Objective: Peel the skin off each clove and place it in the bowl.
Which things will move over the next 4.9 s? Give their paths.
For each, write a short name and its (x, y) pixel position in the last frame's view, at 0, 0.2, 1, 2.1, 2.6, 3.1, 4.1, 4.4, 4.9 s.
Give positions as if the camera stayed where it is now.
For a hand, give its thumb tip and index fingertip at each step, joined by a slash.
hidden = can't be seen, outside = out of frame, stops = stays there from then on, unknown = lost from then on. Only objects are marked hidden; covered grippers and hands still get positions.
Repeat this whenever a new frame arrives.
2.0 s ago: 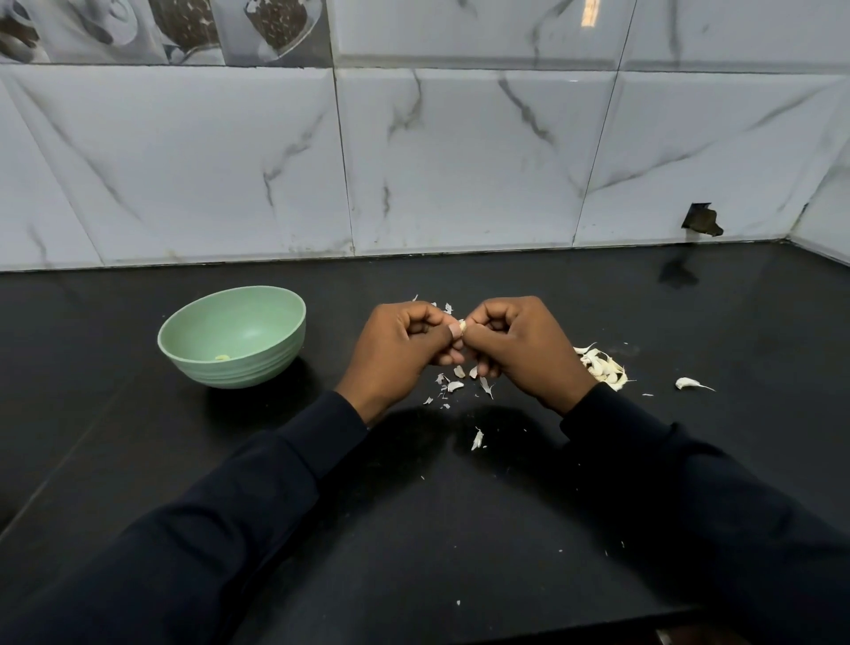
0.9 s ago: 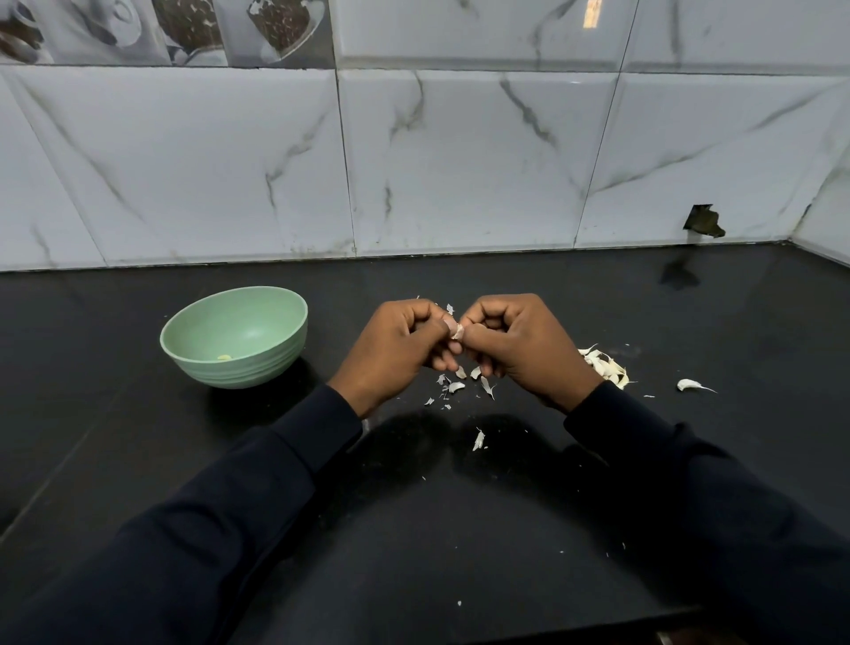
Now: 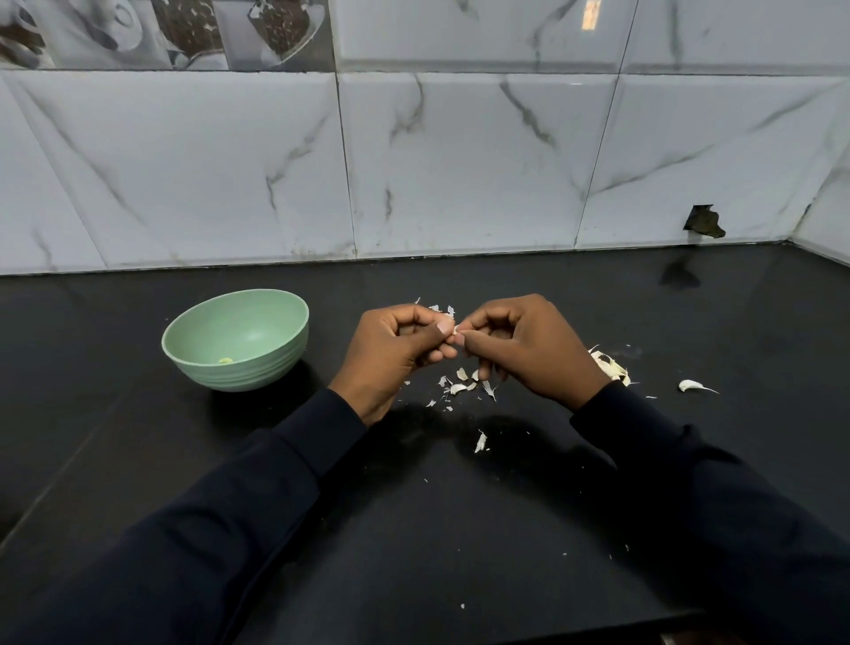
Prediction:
small garlic clove: (454, 331) (461, 332) (460, 335) (453, 337) (439, 301) (376, 318) (261, 350) stops
plump garlic clove: hidden hidden hidden hidden hidden hidden (582, 400) (587, 404) (516, 335)
left hand: (446, 327)/(450, 329) (452, 332)/(456, 333) (456, 334)/(461, 330) (448, 340)/(433, 328) (428, 331)/(431, 340) (383, 344)/(389, 346) (420, 336)/(418, 347) (417, 335)/(417, 344) (443, 343)/(441, 342)
right hand: (460, 336)/(461, 340) (465, 333)/(468, 343) (464, 341)/(476, 350) (462, 337)/(448, 324) (445, 305)/(442, 297) (252, 293)/(241, 304) (563, 366)/(560, 361) (580, 407)/(591, 396) (523, 342)/(515, 340)

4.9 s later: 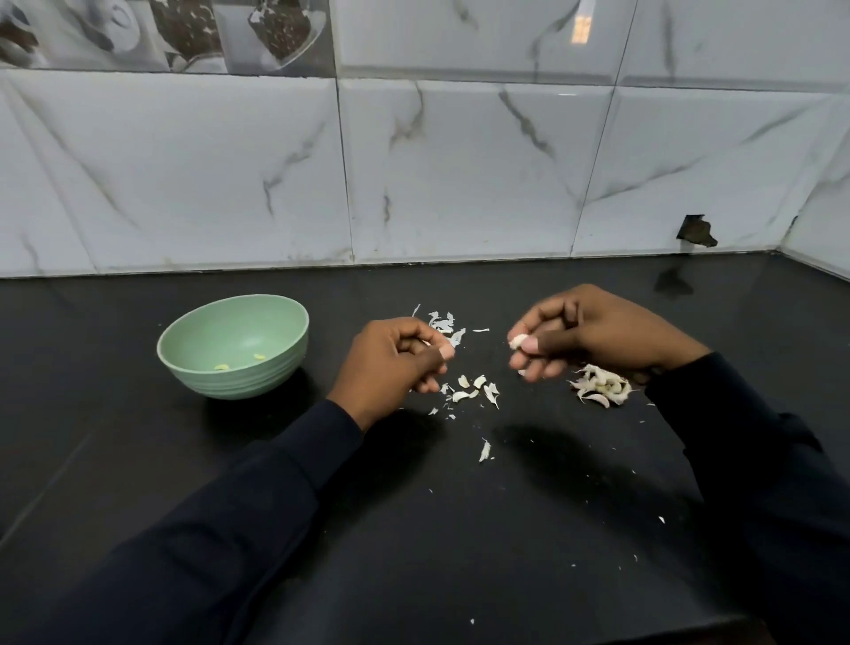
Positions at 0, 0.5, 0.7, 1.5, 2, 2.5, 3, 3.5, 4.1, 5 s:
plump garlic clove: (519, 342) (453, 337) (452, 340) (467, 343) (467, 338) (455, 334) (456, 346) (457, 344) (461, 338) (449, 345)
left hand: (446, 350)/(443, 349) (447, 338)/(448, 330) (446, 337)/(444, 332) (457, 341)/(453, 340) (452, 336)/(463, 329) (445, 324)/(454, 330) (452, 343)/(455, 347) (455, 360)/(459, 350) (457, 339)/(460, 342) (443, 336)/(445, 350)
right hand: (526, 349)/(518, 347) (463, 345)/(454, 347) (462, 347)/(457, 346) (474, 344)/(481, 365) (481, 338)/(478, 355) (474, 348)/(477, 362) (463, 351)/(466, 344) (472, 341)/(469, 346) (469, 334)/(474, 340) (476, 350)/(491, 364)

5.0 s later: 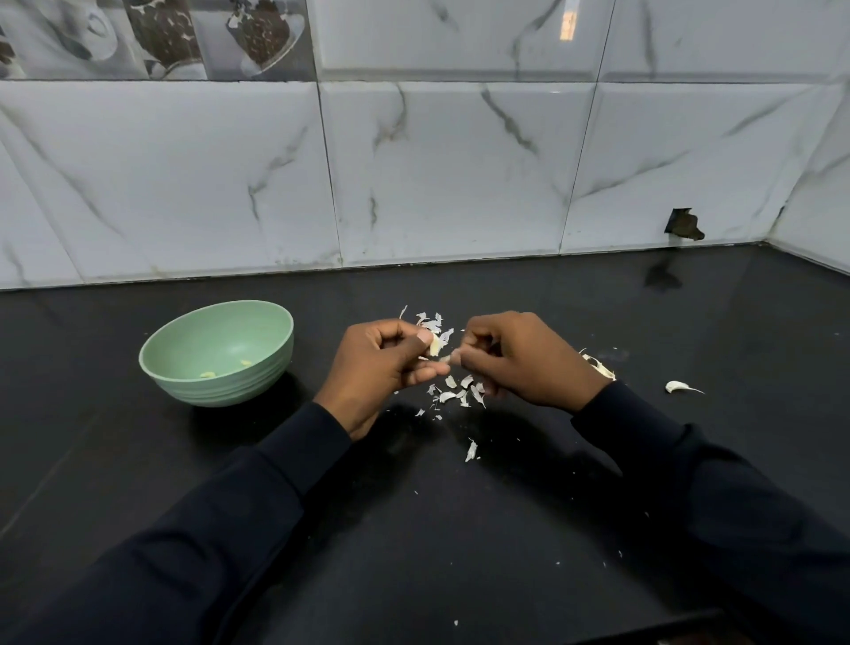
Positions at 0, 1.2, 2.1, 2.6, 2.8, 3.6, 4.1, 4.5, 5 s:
plump garlic clove: (434, 346) (453, 344) (445, 341) (449, 343) (452, 339) (446, 345) (444, 340) stops
left hand: (427, 337)/(430, 351) (443, 345)/(448, 336) (446, 346)/(442, 336) (442, 343)/(446, 333) (449, 346)/(451, 342) (439, 347)/(437, 334) stops
right hand: (460, 350)/(476, 363) (456, 343)/(465, 358) (457, 346)/(458, 359) (450, 343)/(459, 356) (446, 345)/(458, 356) (453, 351)/(450, 347) (455, 342)/(454, 336) (457, 341)/(455, 340) (465, 342)/(444, 341)

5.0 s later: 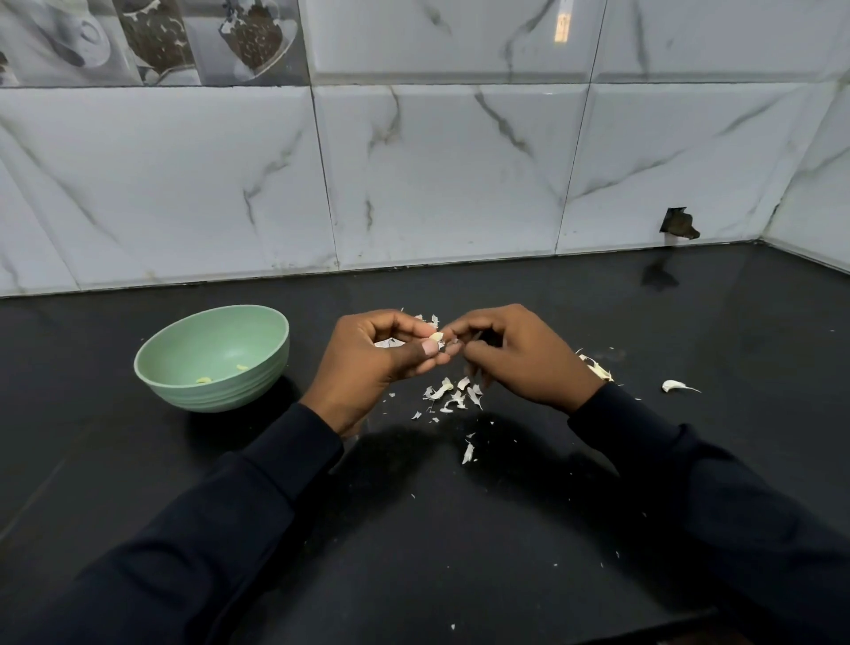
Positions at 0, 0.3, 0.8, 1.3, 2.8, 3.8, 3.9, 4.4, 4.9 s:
plump garlic clove: (437, 338) (444, 342) (451, 337) (444, 331) (445, 326) (432, 336) (417, 328) (424, 341) (436, 348)
left hand: (434, 348)/(431, 339) (442, 351)/(433, 344) (445, 346)/(439, 342) (438, 340)/(433, 334) (442, 343)/(442, 315) (424, 337)/(434, 325) (413, 331)/(428, 317) (414, 340)/(426, 339) (430, 340)/(439, 347)
right hand: (461, 344)/(440, 343) (452, 343)/(447, 348) (459, 333)/(455, 348) (450, 336)/(450, 323) (453, 329)/(478, 301) (453, 351)/(453, 350) (454, 354)/(447, 355) (469, 353)/(449, 360) (445, 355)/(448, 348)

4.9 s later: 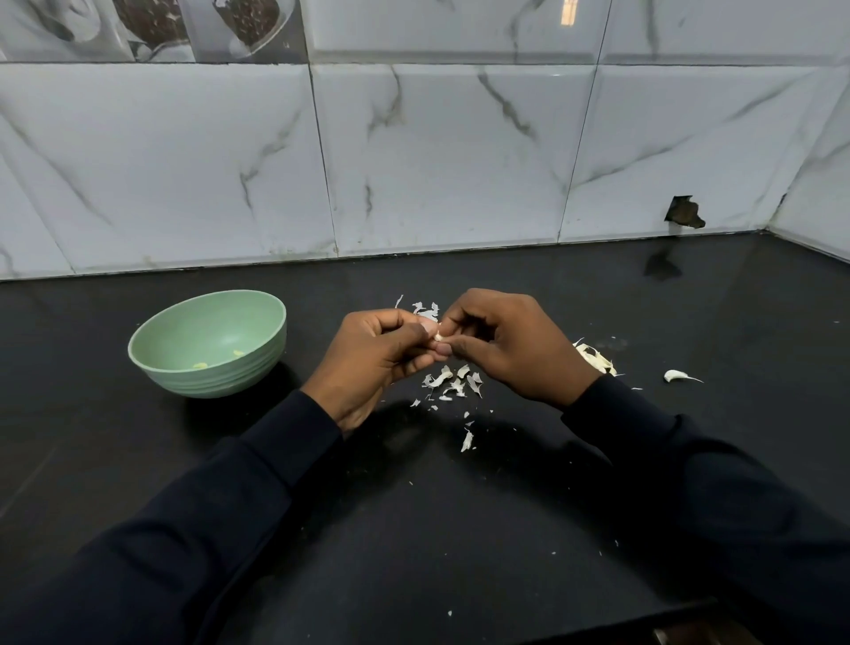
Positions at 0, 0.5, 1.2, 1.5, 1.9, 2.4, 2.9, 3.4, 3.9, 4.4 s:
plump garlic clove: (436, 335) (441, 323) (440, 319) (443, 320) (446, 322) (440, 317) (433, 320) (440, 332) (446, 331) (435, 335)
left hand: (430, 326)/(439, 334) (431, 316)/(441, 321) (427, 318)/(433, 321) (434, 315)/(435, 320) (439, 326)/(437, 329) (429, 319)/(434, 310) (420, 322)/(424, 318) (431, 335)/(431, 332) (433, 330)/(434, 328) (427, 338)/(426, 336)
right hand: (445, 343)/(448, 335) (458, 329)/(460, 329) (449, 324)/(449, 304) (449, 327)/(457, 301) (450, 328)/(446, 317) (456, 316)/(445, 313) (478, 350)/(456, 334) (452, 335)/(450, 341) (455, 327)/(457, 343) (446, 336)/(437, 324)

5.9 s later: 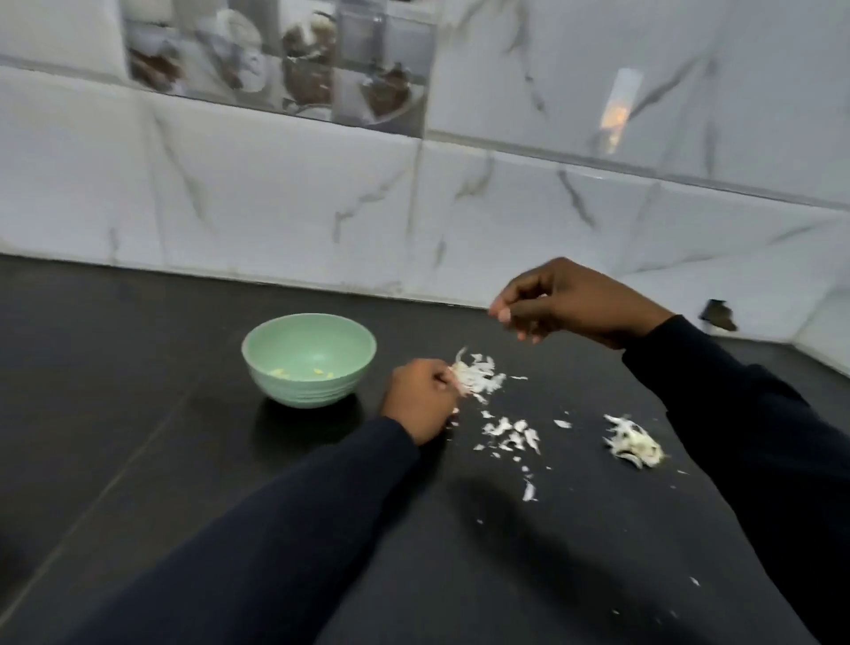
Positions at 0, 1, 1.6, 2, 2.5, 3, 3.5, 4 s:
slender garlic clove: hidden (607, 442) (535, 383) (506, 376) (505, 375) (506, 380) (515, 380) (522, 375)
left hand: (446, 391)/(461, 399) (477, 385)/(474, 396) (511, 396)/(512, 392) (502, 385)/(502, 386) (506, 382)/(499, 380) (502, 379)/(507, 377) (505, 389)/(516, 384) (517, 377)/(519, 374)
right hand: (507, 318)/(499, 320) (610, 432)/(621, 441) (537, 385)/(528, 380) (512, 382)/(508, 370) (509, 380)/(507, 377) (512, 379)/(514, 394) (518, 386)/(520, 401) (523, 377)/(525, 394)

